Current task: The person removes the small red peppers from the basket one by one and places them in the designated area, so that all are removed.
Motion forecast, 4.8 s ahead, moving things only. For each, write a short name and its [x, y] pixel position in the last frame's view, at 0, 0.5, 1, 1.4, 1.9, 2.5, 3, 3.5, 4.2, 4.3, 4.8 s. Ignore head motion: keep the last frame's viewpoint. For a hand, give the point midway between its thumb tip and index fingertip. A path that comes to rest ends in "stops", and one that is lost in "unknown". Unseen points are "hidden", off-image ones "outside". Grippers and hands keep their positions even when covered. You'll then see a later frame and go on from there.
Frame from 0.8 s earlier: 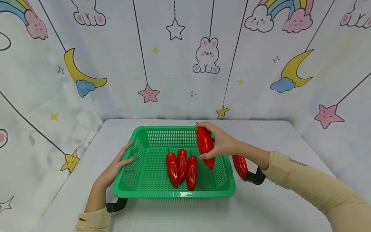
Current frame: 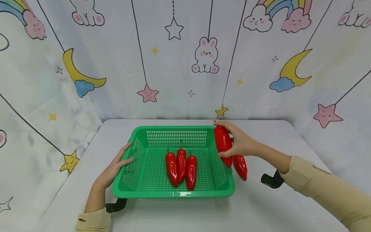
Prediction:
small red pepper: [223, 146] [236, 145] [246, 144] [250, 145] [251, 148] [251, 155] [250, 159] [251, 161] [247, 163] stops
right hand: [217, 139] [230, 139] [240, 138] [245, 139] [247, 143] [247, 150] [246, 154] [246, 157] stops

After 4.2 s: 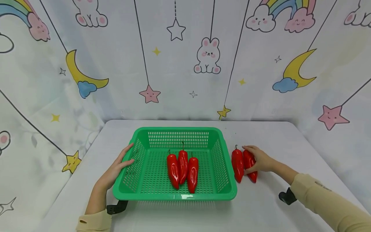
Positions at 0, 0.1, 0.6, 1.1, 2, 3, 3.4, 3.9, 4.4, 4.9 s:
right hand: [245, 160] [245, 160] [247, 160] [250, 155] [246, 147] [232, 140] [227, 137] [219, 135] [207, 135] [196, 135]

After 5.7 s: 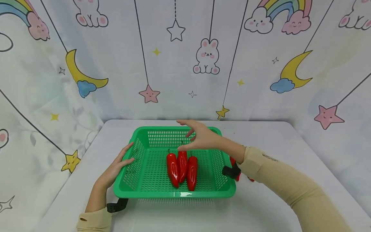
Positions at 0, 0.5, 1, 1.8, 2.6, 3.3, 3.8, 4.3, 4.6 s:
small red pepper: [173, 169] [173, 169] [173, 169] [173, 169] [173, 169] [172, 171] [171, 171] [170, 167] [167, 163]
right hand: [178, 135] [167, 139] [162, 144] [161, 157] [161, 168] [163, 169] [163, 170] [162, 165] [160, 160]

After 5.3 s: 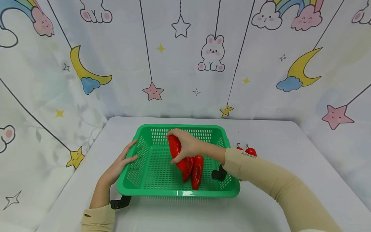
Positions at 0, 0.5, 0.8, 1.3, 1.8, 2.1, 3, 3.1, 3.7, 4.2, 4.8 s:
small red pepper: [176, 151] [184, 147] [188, 147] [197, 147] [208, 146] [217, 146] [240, 146] [244, 146] [258, 148] [266, 150] [266, 153]
right hand: [169, 150] [176, 145] [180, 145] [189, 143] [200, 141] [209, 140] [233, 141] [236, 140] [251, 141] [259, 143] [261, 147]

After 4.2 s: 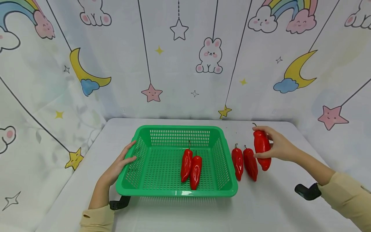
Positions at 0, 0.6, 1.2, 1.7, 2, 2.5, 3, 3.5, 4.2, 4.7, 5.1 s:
small red pepper: [263, 150] [263, 152] [262, 157] [262, 160] [261, 161] [259, 164] [256, 165] [256, 170] stops
right hand: [256, 143] [258, 147] [257, 153] [257, 156] [257, 159] [254, 161] [252, 160] [256, 153] [252, 146] [245, 139] [237, 136]

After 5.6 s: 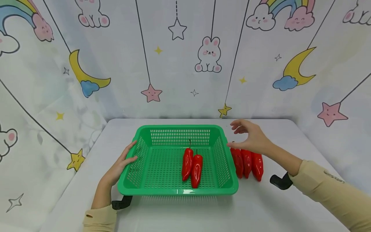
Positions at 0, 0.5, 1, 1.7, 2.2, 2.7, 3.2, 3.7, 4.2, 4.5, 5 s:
right hand: [231, 135] [224, 140] [211, 136] [193, 137] [184, 141] [181, 148] [180, 153] [181, 157] [181, 163] stops

